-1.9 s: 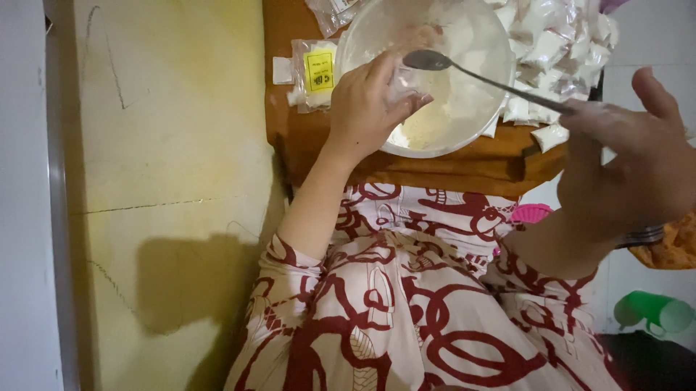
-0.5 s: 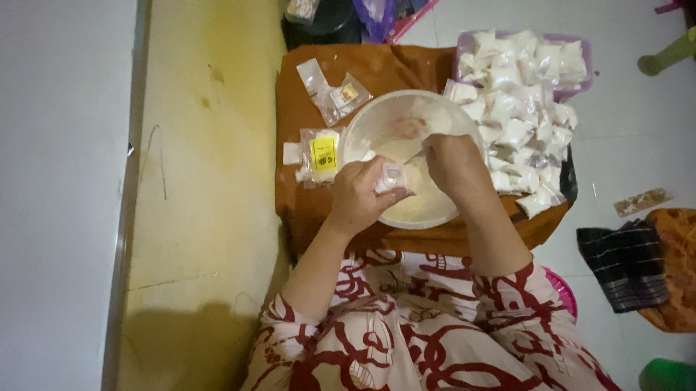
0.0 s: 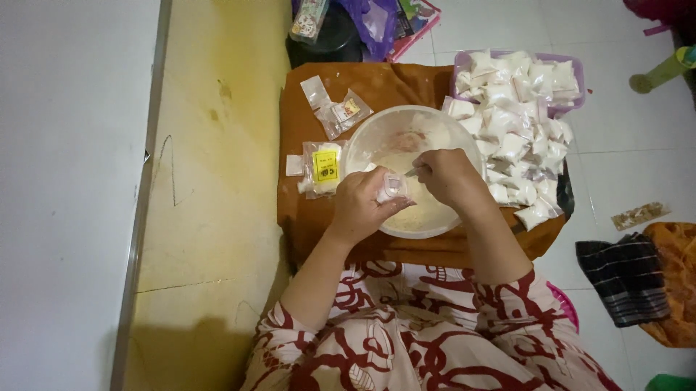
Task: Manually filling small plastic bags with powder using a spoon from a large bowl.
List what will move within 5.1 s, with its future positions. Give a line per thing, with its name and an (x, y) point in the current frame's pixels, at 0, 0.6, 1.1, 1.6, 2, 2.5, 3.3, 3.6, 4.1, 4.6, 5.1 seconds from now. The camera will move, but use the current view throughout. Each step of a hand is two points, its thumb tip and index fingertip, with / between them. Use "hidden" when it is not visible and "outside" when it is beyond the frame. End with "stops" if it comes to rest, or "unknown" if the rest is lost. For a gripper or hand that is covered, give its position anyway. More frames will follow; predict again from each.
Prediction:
long metal spoon: (414, 172) (414, 171) (413, 172) (412, 172) (411, 171) (411, 167) (455, 147) (469, 152) (463, 165) (444, 184) (423, 160)
small clear zip bag: (393, 188) (391, 187) (389, 187) (389, 185) (388, 185) (388, 184) (382, 180) (385, 181) (385, 181) (384, 182) (379, 178)
left hand: (413, 201)/(390, 185) (411, 194)/(386, 186) (411, 195)/(387, 186) (410, 198)/(386, 186) (409, 197)/(384, 185) (408, 195)/(382, 187) (402, 192)/(384, 157) (401, 192)/(377, 181) (400, 189)/(380, 179) (399, 189)/(380, 174) (399, 188)/(376, 168)
right hand: (423, 170)/(421, 165) (421, 172)/(419, 166) (418, 173)/(418, 165) (419, 171)/(418, 165) (420, 169)/(418, 166) (420, 166)/(418, 162) (495, 141)/(492, 137) (523, 146)/(524, 142) (512, 159)/(517, 156) (477, 182)/(489, 193) (442, 150)/(438, 143)

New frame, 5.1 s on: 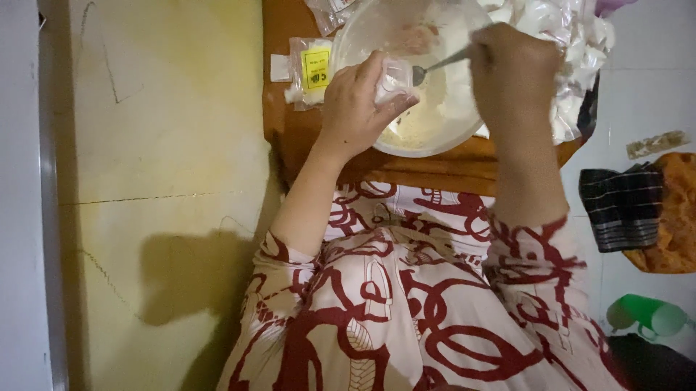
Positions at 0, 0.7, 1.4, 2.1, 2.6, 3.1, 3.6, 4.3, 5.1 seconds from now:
long metal spoon: (452, 59) (425, 70) (486, 30) (517, 55) (496, 87) (456, 37) (434, 63) (427, 74) (424, 71)
right hand: (480, 45)/(476, 34) (436, 71)/(430, 66) (541, 17)/(534, 11) (617, 46)/(624, 41) (561, 93)/(552, 117) (487, 23)/(484, 10) (453, 48)/(452, 52) (434, 75)/(428, 75) (432, 75)/(425, 74)

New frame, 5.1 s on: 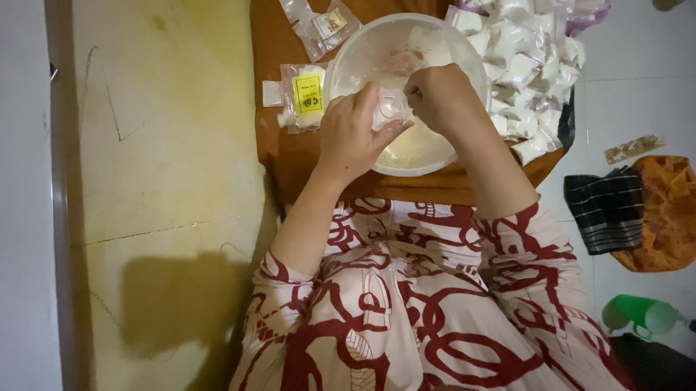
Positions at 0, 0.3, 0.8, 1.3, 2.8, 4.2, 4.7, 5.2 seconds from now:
long metal spoon: (411, 93) (411, 92) (409, 78) (468, 62) (514, 70) (478, 88) (411, 81) (414, 85)
left hand: (408, 121)/(379, 95) (409, 121)/(379, 92) (408, 119)/(379, 95) (406, 119)/(378, 91) (409, 121)/(379, 97) (406, 122)/(393, 102) (408, 127)/(380, 91) (407, 127)/(383, 102)
right hand: (418, 98)/(412, 96) (416, 98)/(411, 95) (426, 72)/(421, 71) (514, 44)/(513, 42) (575, 62)/(576, 64) (517, 76)/(522, 77) (424, 68)/(422, 65) (435, 90)/(428, 94)

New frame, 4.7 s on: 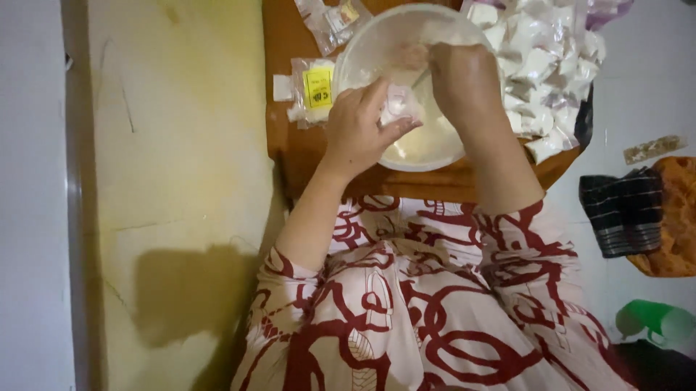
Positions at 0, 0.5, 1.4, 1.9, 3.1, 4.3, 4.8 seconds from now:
long metal spoon: (424, 75) (427, 79) (419, 82) (434, 68) (516, 80) (475, 115) (519, 93)
left hand: (419, 122)/(392, 84) (419, 122)/(395, 95) (422, 119)/(394, 98) (420, 118)/(394, 93) (421, 115)/(395, 82) (423, 111)/(413, 77) (428, 106)/(419, 75)
right hand: (438, 61)/(436, 59) (448, 85)/(441, 88) (423, 88)/(418, 82) (456, 70)/(456, 54) (568, 80)/(572, 77) (516, 109)/(523, 128) (569, 108)/(568, 123)

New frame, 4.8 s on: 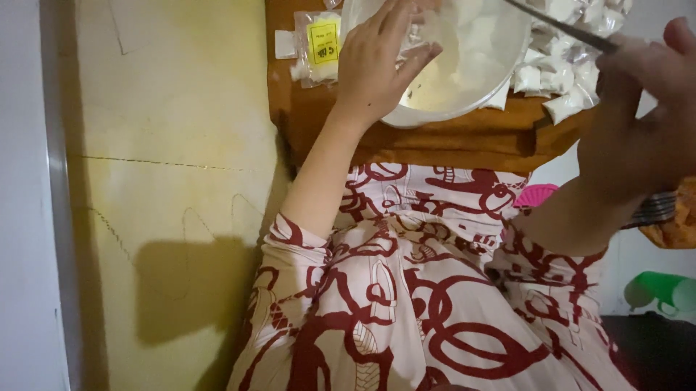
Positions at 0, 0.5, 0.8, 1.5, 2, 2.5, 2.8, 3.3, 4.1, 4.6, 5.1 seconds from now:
long metal spoon: (555, 23) (452, 2) (450, 28) (441, 35) (448, 8) outside outside (547, 12) (547, 6) (504, 41) (508, 43)
left hand: (439, 47)/(430, 6) (437, 44)/(410, 7) (435, 43)/(411, 7) (440, 42)/(413, 9) (436, 44)/(407, 3) (438, 45)/(410, 12) (435, 47)/(406, 9) (429, 48)/(403, 10) (428, 52)/(422, 12) (435, 53)/(430, 9) (437, 49)/outside
right hand: (615, 42)/(614, 60) outside (478, 15)/(471, 13) (447, 42)/(439, 37) (454, 22)/(446, 14) (459, 1)/outside outside (614, 10)/(618, 5) (640, 3)/(645, 3) (564, 30)/(566, 46) (577, 42)/(572, 69)

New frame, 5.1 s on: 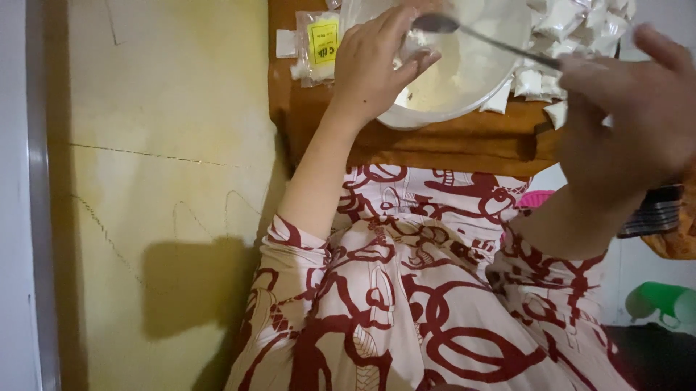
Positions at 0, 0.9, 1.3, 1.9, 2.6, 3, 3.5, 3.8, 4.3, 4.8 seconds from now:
long metal spoon: (511, 49) (459, 43) (445, 63) (437, 65) (478, 29) (537, 25) (544, 23) (547, 20) (552, 19) (558, 20)
left hand: (441, 52)/(428, 2) (441, 49)/(424, 11) (440, 51)/(416, 16) (443, 52)/(416, 21) (436, 50)/(413, 20) (436, 47)/(423, 5) (436, 51)/(423, 9) (436, 53)/(428, 13) stops
right hand: (579, 50)/(574, 77) (476, 26)/(469, 14) (461, 47)/(447, 40) (449, 46)/(446, 46) outside outside outside outside outside outside

